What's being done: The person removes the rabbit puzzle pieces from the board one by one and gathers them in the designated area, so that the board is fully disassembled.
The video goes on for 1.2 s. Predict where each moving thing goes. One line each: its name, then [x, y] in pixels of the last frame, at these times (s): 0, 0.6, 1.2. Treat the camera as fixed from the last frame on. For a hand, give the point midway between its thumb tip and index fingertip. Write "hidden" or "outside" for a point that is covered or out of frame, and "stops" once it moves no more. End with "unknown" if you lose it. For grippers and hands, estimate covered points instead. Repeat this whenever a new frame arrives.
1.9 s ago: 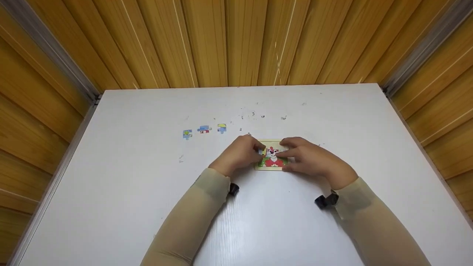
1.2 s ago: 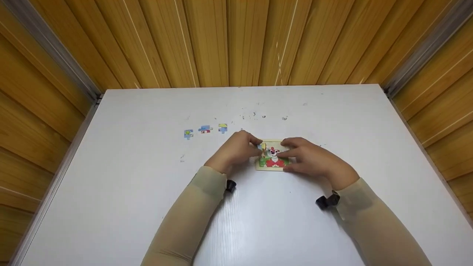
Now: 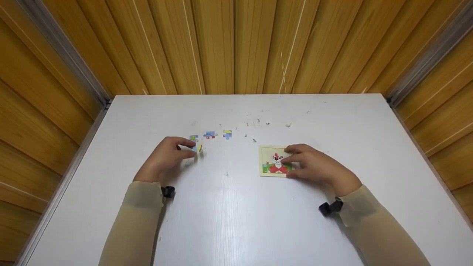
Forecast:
left hand: [199, 152] [193, 157] [204, 144]

